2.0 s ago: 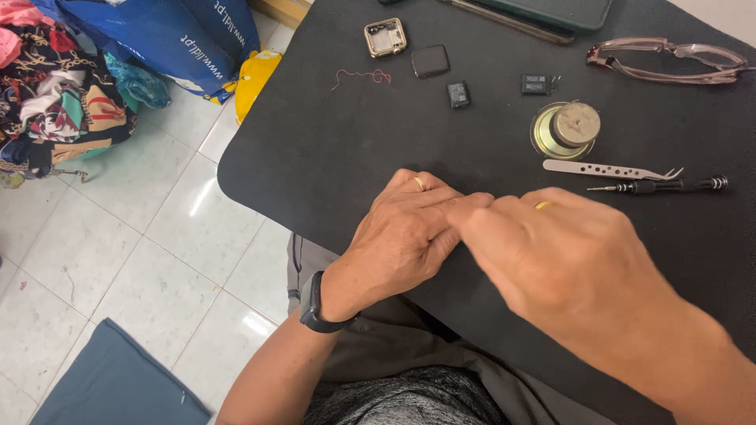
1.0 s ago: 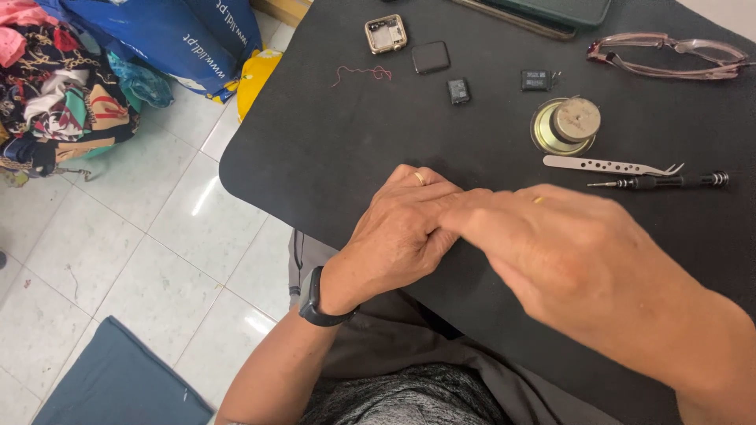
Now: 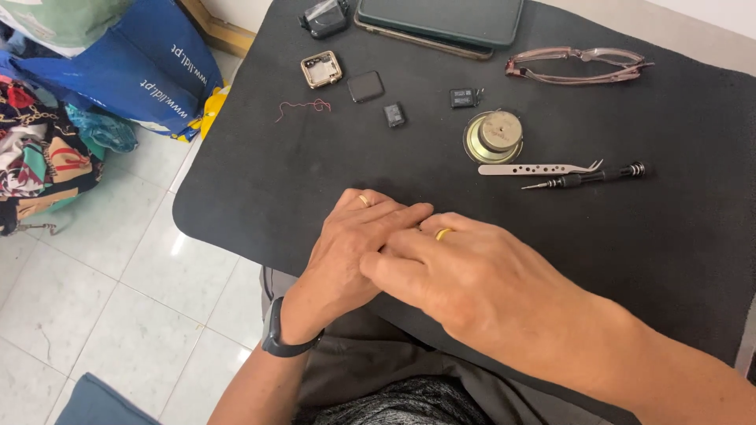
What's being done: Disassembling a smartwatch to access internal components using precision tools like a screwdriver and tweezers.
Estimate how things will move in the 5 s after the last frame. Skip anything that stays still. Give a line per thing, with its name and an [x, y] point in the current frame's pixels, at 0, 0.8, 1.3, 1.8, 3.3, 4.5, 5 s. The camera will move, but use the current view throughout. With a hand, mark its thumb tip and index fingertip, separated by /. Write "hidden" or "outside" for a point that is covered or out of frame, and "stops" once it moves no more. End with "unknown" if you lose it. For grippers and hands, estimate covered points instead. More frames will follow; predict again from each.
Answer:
left hand: [420, 235]/[429, 212] [414, 231]/[428, 207] [420, 235]/[431, 211] [421, 238]/[427, 209] [408, 230]/[428, 207] [409, 227]/[428, 211] [400, 224]/[428, 210]
right hand: [421, 259]/[377, 267] [436, 227]/[418, 259] [424, 230]/[397, 250] [428, 226]/[407, 242] [428, 211]/[388, 229] [434, 231]/[387, 226] [437, 219]/[395, 243]

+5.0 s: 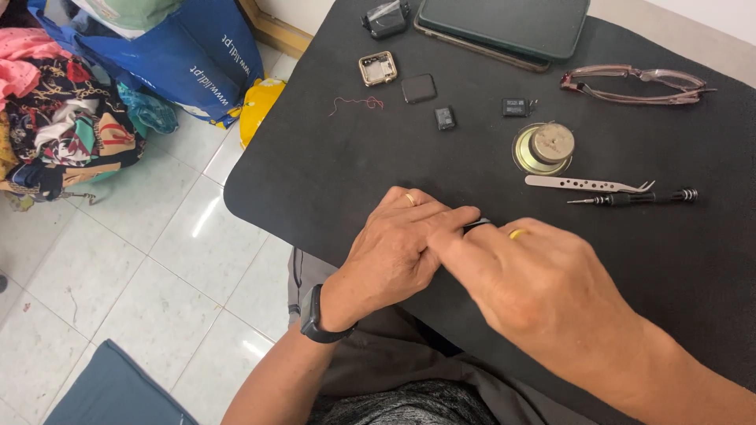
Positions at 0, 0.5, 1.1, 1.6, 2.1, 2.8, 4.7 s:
gold smartwatch case: [378, 68] [378, 68] [378, 68] [378, 68] [378, 68] [378, 68] [476, 236]
dark gray open smartwatch case: [476, 226] [477, 226] [473, 226] [473, 228] [478, 233] [474, 125] [477, 76]
gold precision screwdriver: hidden hidden hidden hidden [499, 240] [698, 129] [633, 276]
left hand: [447, 225]/[475, 215] [448, 228]/[475, 216] [452, 230]/[474, 213] [450, 229]/[474, 215] [460, 234]/[475, 214] [455, 128]/[472, 97] [466, 261]/[471, 213]
right hand: [491, 223]/[447, 242] [487, 224]/[442, 247] [467, 225]/[440, 235] [477, 223]/[444, 240] [509, 222]/[510, 202] [713, 105]/[732, 87] [606, 259]/[597, 226]

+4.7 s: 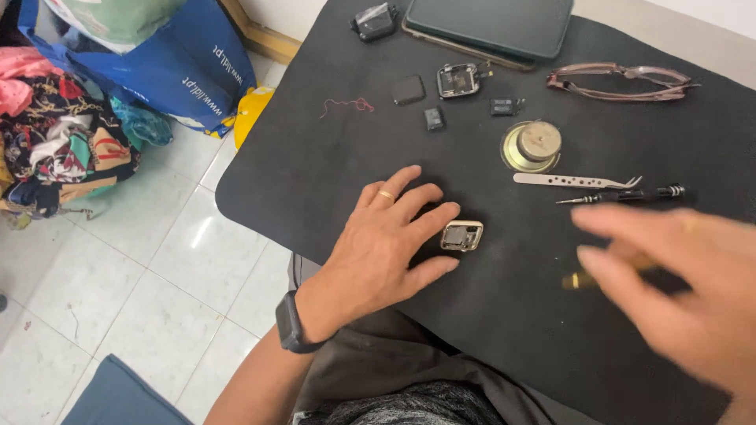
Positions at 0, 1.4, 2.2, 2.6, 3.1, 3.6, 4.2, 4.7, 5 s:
gold smartwatch case: [462, 236] [445, 240] [474, 241] [482, 239] [494, 236] stops
gold precision screwdriver: [614, 268] [558, 213] [557, 211] [560, 226] [517, 239] hidden hidden hidden hidden
left hand: [454, 261]/[457, 213] [447, 252]/[458, 204] [475, 262]/[499, 218] [470, 252]/[507, 213] [471, 250]/[504, 216] [477, 246]/[492, 222] [486, 246]/[492, 220] [491, 241]/[496, 218] [488, 240]/[496, 222]
right hand: [589, 253]/[578, 221] [530, 201]/[534, 168] [534, 195]/[534, 167] [535, 199]/[537, 184] [528, 207]/[518, 205] [523, 214]/[514, 211] [524, 215]/[516, 211] [520, 215]/[513, 214] [511, 224]/[499, 221]

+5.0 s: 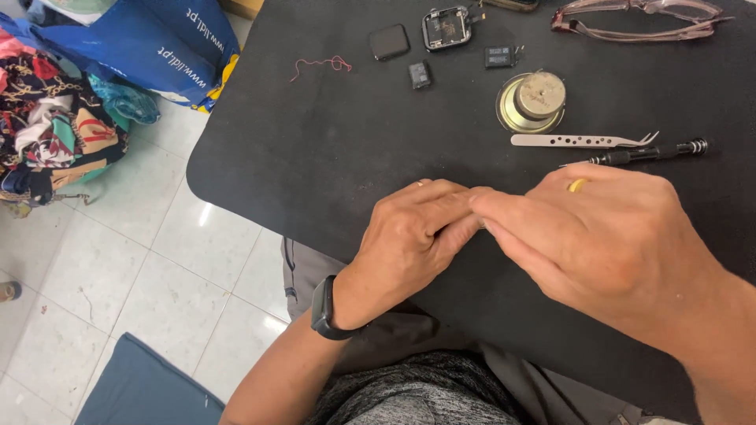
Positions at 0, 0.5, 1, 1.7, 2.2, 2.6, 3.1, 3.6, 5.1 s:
left hand: [481, 216]/[489, 195] [485, 213]/[489, 190] [484, 210]/[482, 203] [469, 205]/[496, 199] [503, 221]/[504, 213] [502, 226]/[506, 219] [512, 222]/[511, 214] [526, 223]/[510, 204] [514, 239]/[527, 200]
right hand: [504, 199]/[490, 197] [503, 198]/[497, 195] [513, 209]/[474, 189] [521, 211]/[494, 181] [516, 207]/[489, 185] [525, 214]/[510, 197] [517, 217]/[504, 196] [520, 206]/[523, 215] [514, 205]/[529, 220]

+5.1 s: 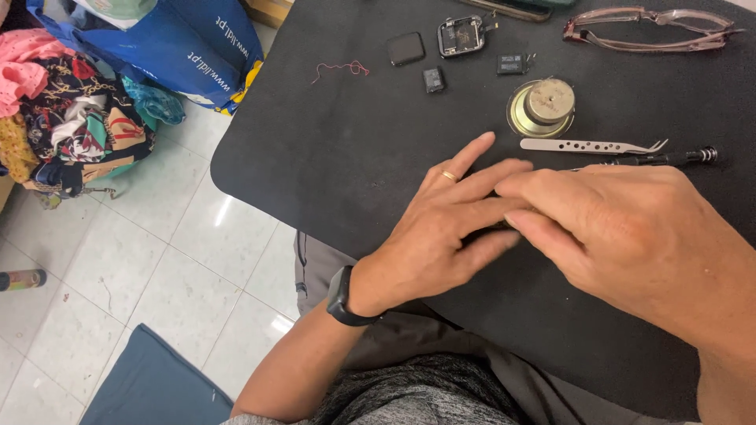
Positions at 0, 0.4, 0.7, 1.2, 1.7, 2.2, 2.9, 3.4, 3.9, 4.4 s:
gold smartwatch case: hidden hidden [499, 219] [498, 222] [499, 215] [484, 220] hidden hidden hidden [496, 215]
gold precision screwdriver: hidden hidden hidden hidden hidden hidden hidden [615, 190] [602, 190] [585, 202]
left hand: [520, 236]/[533, 199] [515, 231]/[533, 205] [533, 245]/[532, 194] [523, 238]/[531, 212] [503, 243]/[507, 225] [519, 229]/[535, 204] [530, 234]/[545, 199] [565, 202]/[561, 186] [557, 190]/[546, 172] [481, 207]/[494, 191]
right hand: [520, 201]/[533, 216] [516, 204]/[533, 218] [518, 206]/[526, 208] [517, 206]/[506, 195] [523, 212]/[514, 194] [525, 203]/[525, 210] [532, 204]/[530, 199] [570, 163]/[586, 124] [568, 162]/[596, 126] [575, 199]/[542, 154]

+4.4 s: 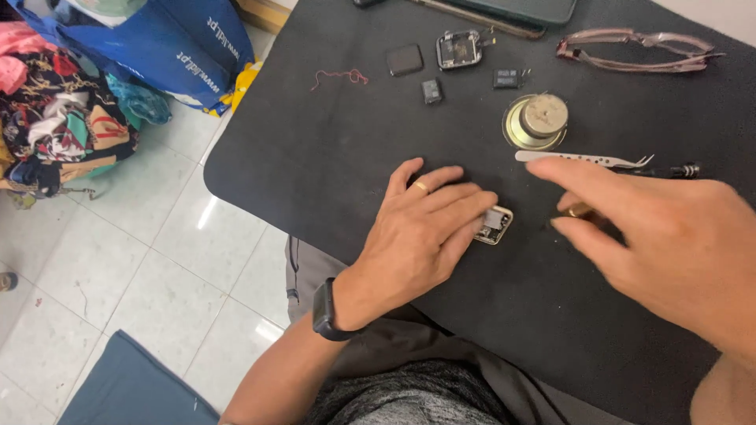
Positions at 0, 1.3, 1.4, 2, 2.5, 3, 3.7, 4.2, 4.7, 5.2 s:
gold smartwatch case: [493, 224] [489, 231] [490, 231] [490, 232] [491, 236] [492, 237] [489, 235] [478, 234] stops
gold precision screwdriver: [579, 213] [526, 232] [526, 232] [528, 233] [506, 239] [513, 242] [524, 240] [505, 239] stops
left hand: [478, 216]/[491, 201] [478, 229]/[483, 218] [478, 229]/[483, 218] [479, 229]/[484, 217] [479, 236]/[487, 223] [480, 237]/[487, 225] [476, 233]/[487, 222] [470, 232]/[487, 220] stops
right hand: [568, 210]/[538, 165] [511, 211]/[501, 214] [512, 211]/[500, 214] [517, 214]/[500, 212] [511, 229]/[487, 216] [516, 239]/[495, 225] [511, 236]/[509, 231] [497, 234]/[487, 225] stops

